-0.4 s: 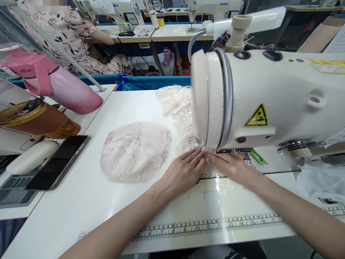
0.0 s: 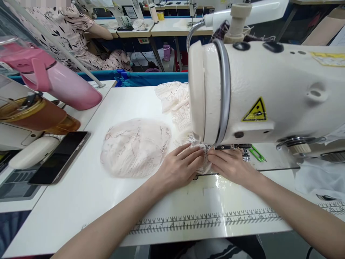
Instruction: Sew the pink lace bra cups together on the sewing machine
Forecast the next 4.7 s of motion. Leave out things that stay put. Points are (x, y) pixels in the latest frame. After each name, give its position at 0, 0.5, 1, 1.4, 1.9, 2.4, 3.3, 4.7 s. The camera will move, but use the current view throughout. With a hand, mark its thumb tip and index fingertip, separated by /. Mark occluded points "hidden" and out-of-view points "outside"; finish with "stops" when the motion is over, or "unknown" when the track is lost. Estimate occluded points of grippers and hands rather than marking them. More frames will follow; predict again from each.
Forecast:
left hand: (198, 163)/(204, 160) (202, 170)/(196, 176) (201, 169)/(194, 177) (201, 174)/(209, 156) (199, 170)/(207, 154) (204, 170)/(209, 154) (205, 169)/(210, 153) (201, 162)/(205, 152)
right hand: (216, 159)/(210, 159) (209, 175)/(207, 175) (210, 174)/(207, 179) (209, 175)/(205, 178) (207, 175)/(204, 178) (213, 169)/(208, 173) (222, 158)/(216, 160) (218, 157)/(209, 159)

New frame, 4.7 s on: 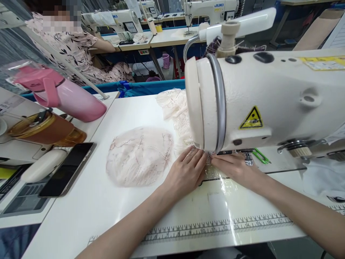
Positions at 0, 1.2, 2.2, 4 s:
pink lace bra cup: (201, 155) (195, 151) (194, 146) (188, 143)
pink lace bra cup: (139, 156) (139, 156) (139, 156) outside

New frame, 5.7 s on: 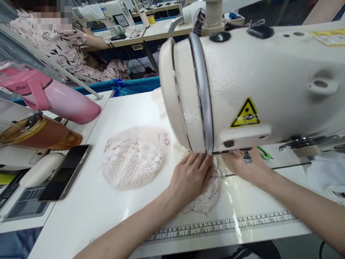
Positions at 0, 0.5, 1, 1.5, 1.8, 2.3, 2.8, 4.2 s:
pink lace bra cup: (204, 187) (204, 188) (199, 173) (199, 167) (199, 163) (199, 163) (200, 161) (197, 157)
left hand: (214, 168)/(213, 155) (212, 168)/(213, 153) (210, 225)/(211, 206) (208, 198)/(204, 185) (208, 175)/(211, 182) (208, 177)/(213, 177) (209, 177)/(213, 173) (192, 170)/(204, 164)

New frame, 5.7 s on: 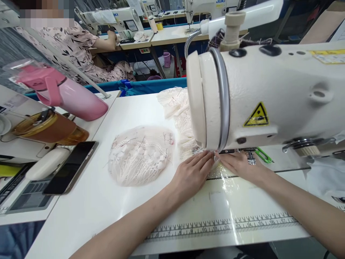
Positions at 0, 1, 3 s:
left hand: (210, 167)/(216, 160) (200, 166)/(211, 158) (201, 167)/(209, 157)
right hand: (225, 158)/(215, 156) (219, 164)/(214, 167) (222, 161)/(213, 159)

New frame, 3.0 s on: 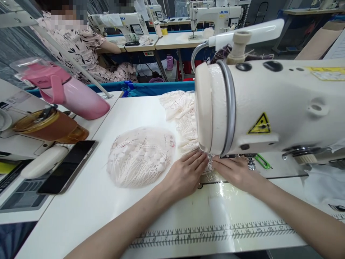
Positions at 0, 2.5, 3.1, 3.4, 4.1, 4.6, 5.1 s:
pink lace bra cup: (198, 155) (194, 150) (194, 150) (193, 148) (192, 147) (192, 136) (193, 125)
left hand: (201, 171)/(209, 161) (207, 168)/(212, 159) (208, 170)/(211, 160) (206, 168)/(210, 158) (206, 167)/(209, 158) unknown

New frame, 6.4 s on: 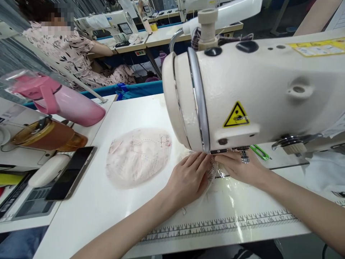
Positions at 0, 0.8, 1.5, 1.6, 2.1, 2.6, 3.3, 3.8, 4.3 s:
pink lace bra cup: (203, 176) (202, 172) (198, 165) (197, 164) (203, 163) (205, 165) (206, 165) (206, 163) (200, 161)
left hand: (207, 173)/(213, 156) (205, 168)/(210, 157) (181, 192)/(192, 184) (184, 182)/(190, 177) (193, 163)/(200, 169) (199, 169)/(211, 158) (202, 169)/(211, 156) (203, 169)/(212, 158) (195, 166)/(205, 158)
right hand: (225, 160)/(210, 160) (223, 160)/(210, 159) (226, 161)/(211, 160) (222, 163)/(213, 161) (221, 162)/(211, 160) (221, 162)/(212, 165) (223, 163)/(215, 164) (222, 159)/(216, 162) (216, 162)/(208, 163)

